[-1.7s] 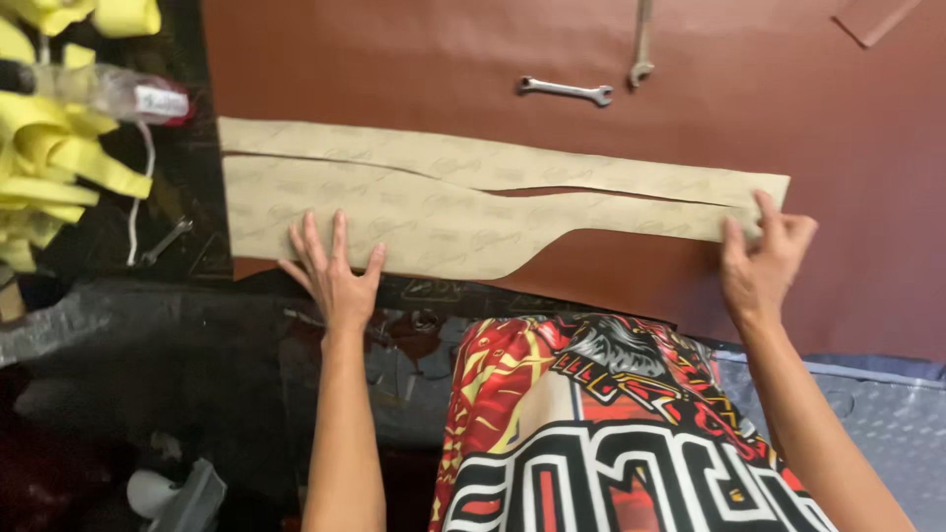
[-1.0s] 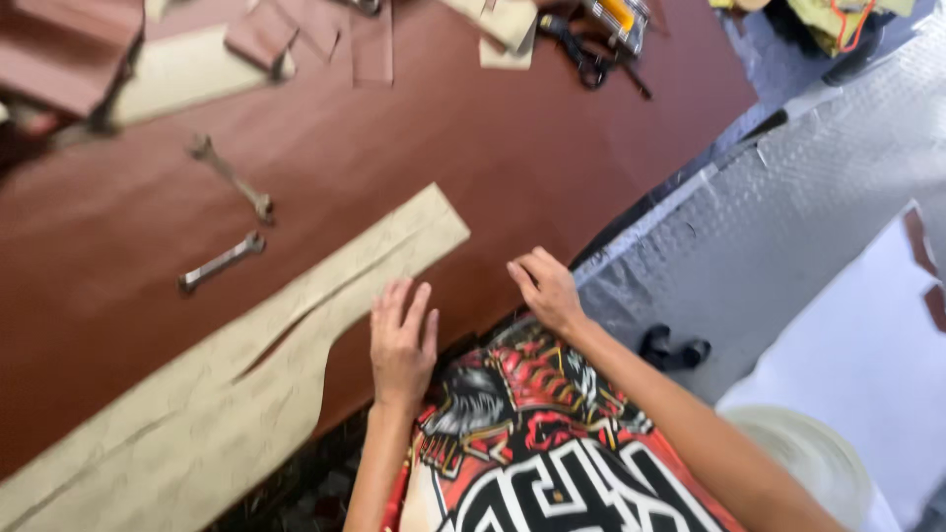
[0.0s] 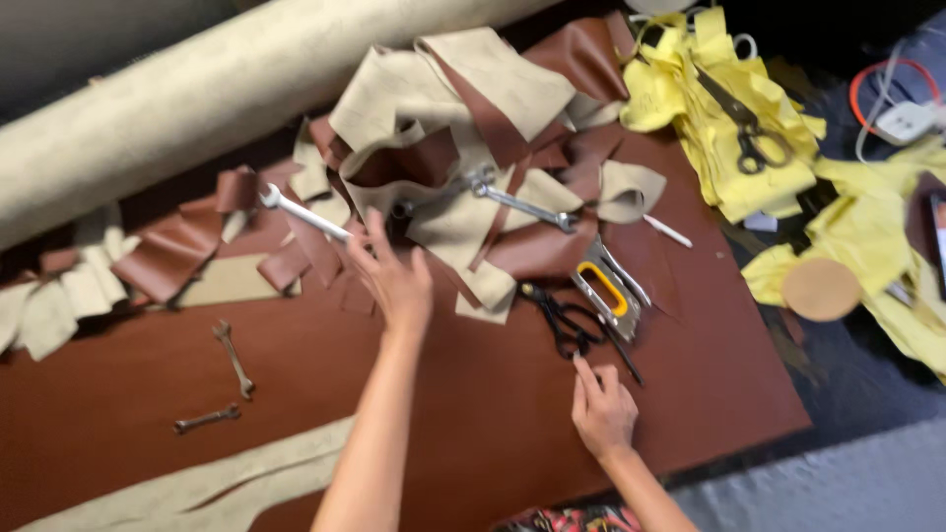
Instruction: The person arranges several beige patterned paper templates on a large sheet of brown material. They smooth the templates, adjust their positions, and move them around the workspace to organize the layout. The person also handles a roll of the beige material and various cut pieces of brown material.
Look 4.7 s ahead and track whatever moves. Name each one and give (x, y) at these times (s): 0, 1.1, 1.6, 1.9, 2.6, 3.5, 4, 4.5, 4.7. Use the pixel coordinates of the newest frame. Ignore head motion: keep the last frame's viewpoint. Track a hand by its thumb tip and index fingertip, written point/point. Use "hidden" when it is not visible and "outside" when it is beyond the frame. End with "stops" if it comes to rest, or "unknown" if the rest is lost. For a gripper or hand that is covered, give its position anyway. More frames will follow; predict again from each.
pointed beige and brown leather piece: (402, 170) (472, 505) outside (503, 439) (356, 308) stops
curved beige and brown leather strip: (170, 251) (170, 251) (170, 251) (170, 251) (155, 292) (281, 485) (379, 478) (385, 458) (390, 473)
left hand: (421, 254)/(384, 216) (467, 475)/(444, 429) (483, 425)/(466, 387) (460, 412)/(463, 384) (169, 334)/(104, 291) (175, 474)/(239, 407) (255, 503)/(215, 503) (277, 531)/(266, 516) (277, 528)/(279, 520)
right hand: (579, 380)/(577, 360) (511, 488)/(491, 443) outside/(494, 527) (548, 427)/(544, 386) (487, 336)/(479, 302) (384, 474)/(378, 459) (502, 426)/(497, 428) (538, 409)/(520, 403) (540, 446)/(514, 444)

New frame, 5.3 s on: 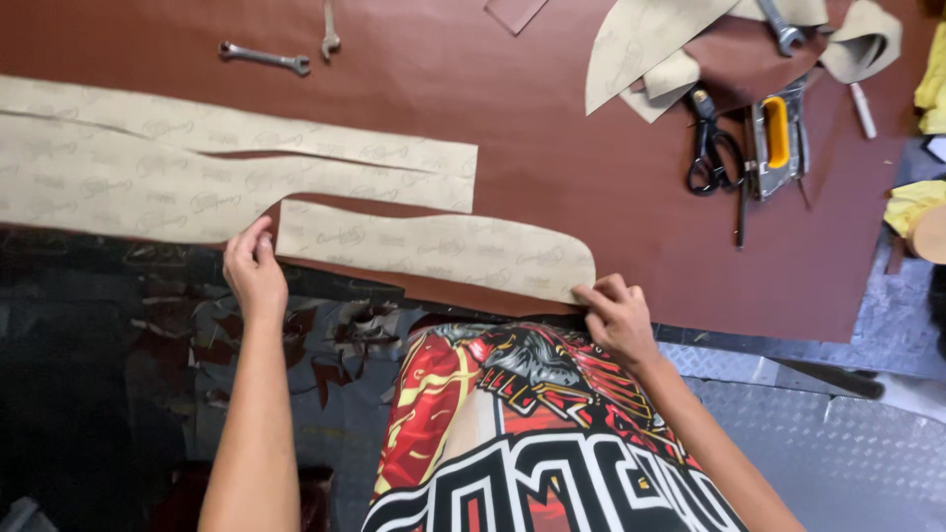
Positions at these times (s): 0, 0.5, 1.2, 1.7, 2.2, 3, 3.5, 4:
curved beige and brown leather strip: (439, 247) (438, 252) (451, 267) (428, 239) (463, 247) (450, 251) (557, 205) hidden
left hand: (265, 241)/(267, 224) (293, 248)/(283, 248) (524, 309)/(527, 257) (350, 218)/(320, 186) (320, 244)/(292, 216) (330, 250)/(313, 230) (555, 278)/(554, 236) (557, 245)/(545, 203)
right hand: (594, 308)/(580, 288) (581, 272)/(588, 257) (614, 301)/(609, 286) (576, 302)/(570, 293) (578, 244)/(586, 237) (579, 242)/(589, 230) (513, 268)/(512, 227) (490, 303)/(482, 256)

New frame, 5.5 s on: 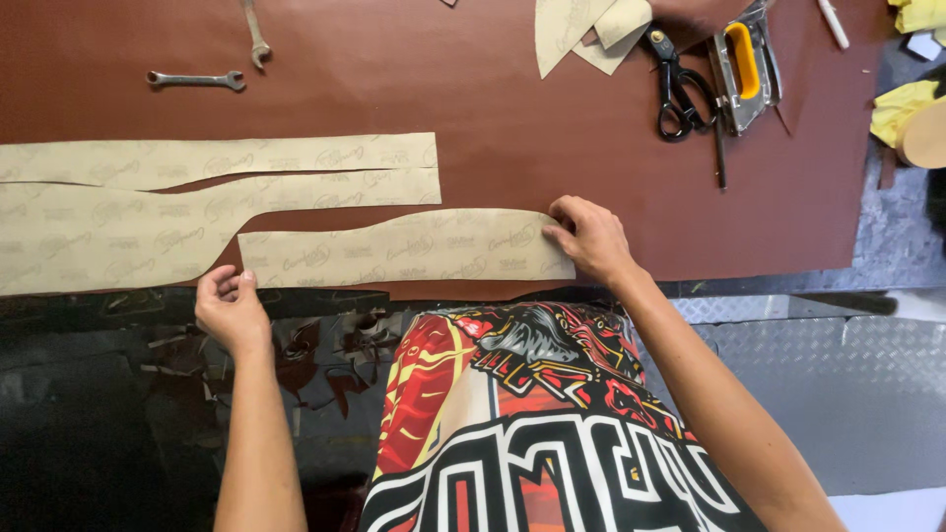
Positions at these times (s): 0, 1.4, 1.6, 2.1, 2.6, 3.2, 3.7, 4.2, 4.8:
curved beige and brown leather strip: (411, 248) (342, 235) stops
wide notched beige and brown leather piece: (704, 13) (704, 13) (704, 13) (704, 13) (747, 68) (632, 239) (616, 217) (613, 210) (605, 212)
left hand: (249, 273)/(234, 270) (679, 154)/(693, 132) (716, 186)/(733, 157) (611, 240)/(611, 225) (773, 142)/(724, 47) (580, 227)/(564, 203) (516, 230)/(506, 215) (509, 226)/(497, 216) (500, 225)/(490, 215)
right hand: (547, 230)/(556, 214) (712, 287)/(710, 280) (764, 277)/(762, 267) (779, 14)/outside (824, 28)/outside (792, 232)/(811, 189) (746, 215)/(765, 198) (754, 209)/(775, 187) (751, 213)/(775, 193)

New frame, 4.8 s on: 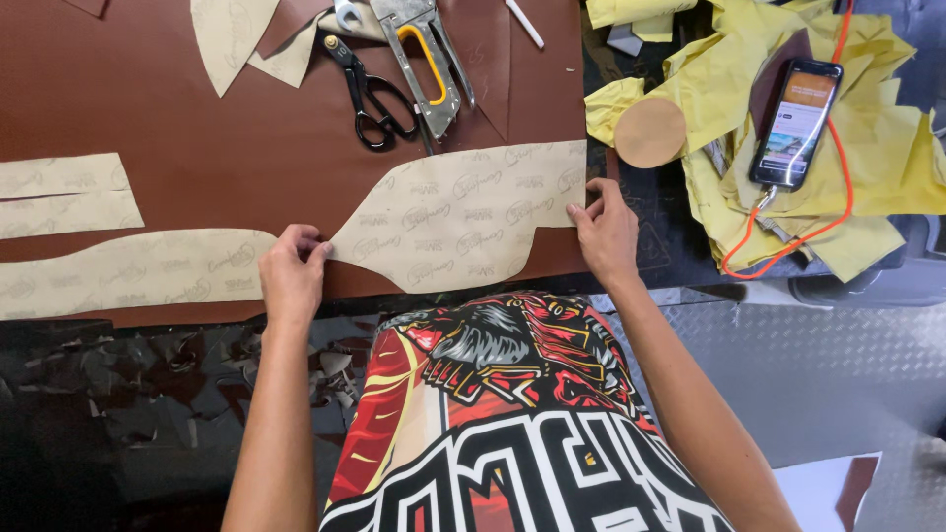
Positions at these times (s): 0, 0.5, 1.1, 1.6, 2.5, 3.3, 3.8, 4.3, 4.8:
wide notched beige and brown leather piece: (458, 216) (461, 217) (459, 209) (457, 209) (481, 247) stops
tapered beige and brown leather piece: (488, 71) (488, 71) (488, 71) (488, 71) (488, 71) (488, 71) (510, 28) (537, 95) (409, 197)
metal staple gun with yellow handle: (423, 62) (423, 62) (423, 62) (423, 62) (467, 55) outside outside stops
black scissors: (372, 99) (372, 99) (372, 99) (372, 99) (417, 97) outside outside stops
left hand: (327, 244)/(315, 233) (370, 249)/(355, 225) (421, 267)/(400, 219) (419, 266)/(397, 216) (443, 160)/(428, 93) (443, 26)/outside (447, 119)/(447, 76) (583, 98)/(495, 1) (358, 199)/(357, 170)
right hand: (572, 209)/(590, 189) (579, 207)/(591, 191) (583, 203)/(591, 191) (579, 203)/(586, 194) (464, 132)/(476, 32) outside (534, 44)/outside (716, 42)/(700, 14) (492, 272)/(463, 239)

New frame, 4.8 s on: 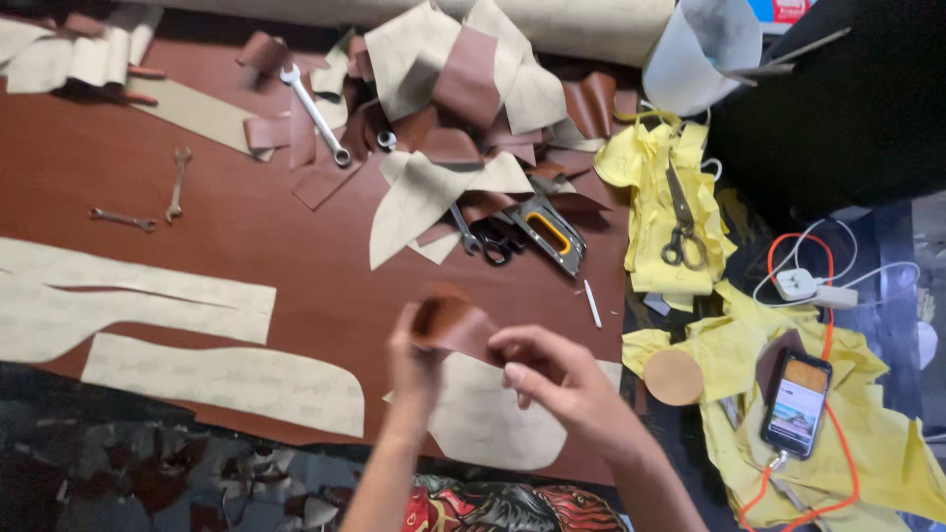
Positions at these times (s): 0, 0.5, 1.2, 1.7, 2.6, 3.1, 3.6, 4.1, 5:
wide notched beige and brown leather piece: (495, 414) (495, 414) (521, 359) (505, 381) (530, 406) (504, 366) (499, 357) (508, 356) (518, 359)
tapered beige and brown leather piece: (455, 325) (235, 119) (264, 124) stops
black pencil: (506, 287) (506, 287) (506, 287) (506, 287) (506, 287) (506, 287) (534, 296) (516, 263) (516, 263)
left hand: (430, 316)/(434, 298) (309, 167)/(295, 115) (445, 344)/(453, 335) (426, 376)/(435, 369) (450, 400)/(446, 394) (458, 330)/(469, 321) (508, 278)/(525, 278) (459, 332)/(470, 312) (452, 369)/(454, 338)
right hand: (511, 374)/(496, 352) (509, 407)/(510, 390) (592, 332)/(591, 313) (599, 423)/(595, 404) (629, 416)/(627, 409) (607, 358)/(626, 337) (625, 366)/(632, 366) (621, 368)/(633, 362) (594, 368)/(611, 348)

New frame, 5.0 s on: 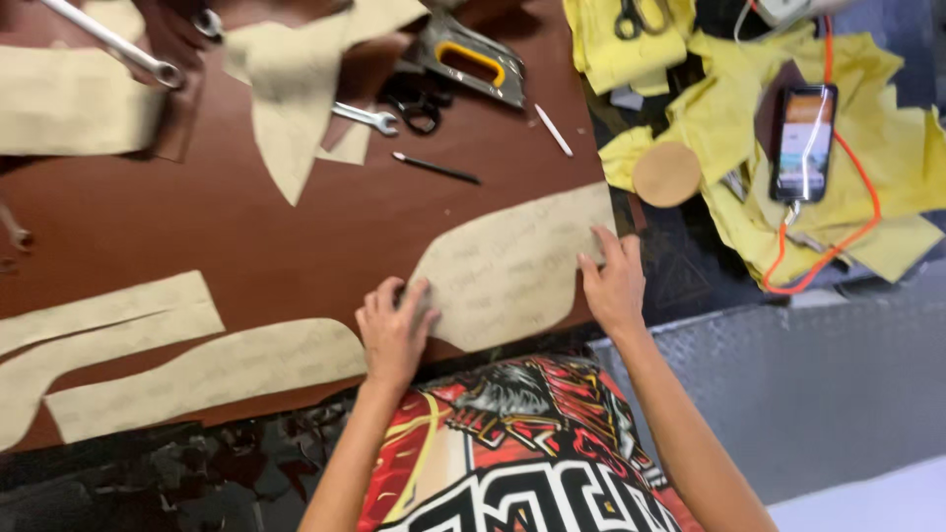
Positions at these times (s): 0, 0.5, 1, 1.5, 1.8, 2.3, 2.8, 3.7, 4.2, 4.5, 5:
wide notched beige and brown leather piece: (510, 270) (522, 299) stops
wide notched beige and brown leather piece: hidden outside outside outside outside (317, 241) (339, 244) (271, 247) (323, 285) (330, 284) (313, 291)
left hand: (432, 316)/(421, 285) (408, 246)/(394, 218) outside outside outside (248, 204)/(251, 156) (296, 272)/(269, 232) (179, 292)/(189, 277) (248, 342)/(247, 334) (242, 346)/(244, 327) (222, 329)/(221, 319)
right hand: (583, 259)/(596, 231) (564, 260)/(572, 231) (566, 286)/(574, 253) (569, 279)/(577, 245) (565, 272)/(574, 239) (473, 243)/(472, 217) (419, 213)/(423, 191) (421, 242)/(408, 232) (471, 255)/(452, 246) (482, 252)/(465, 233) (449, 243)/(447, 242)

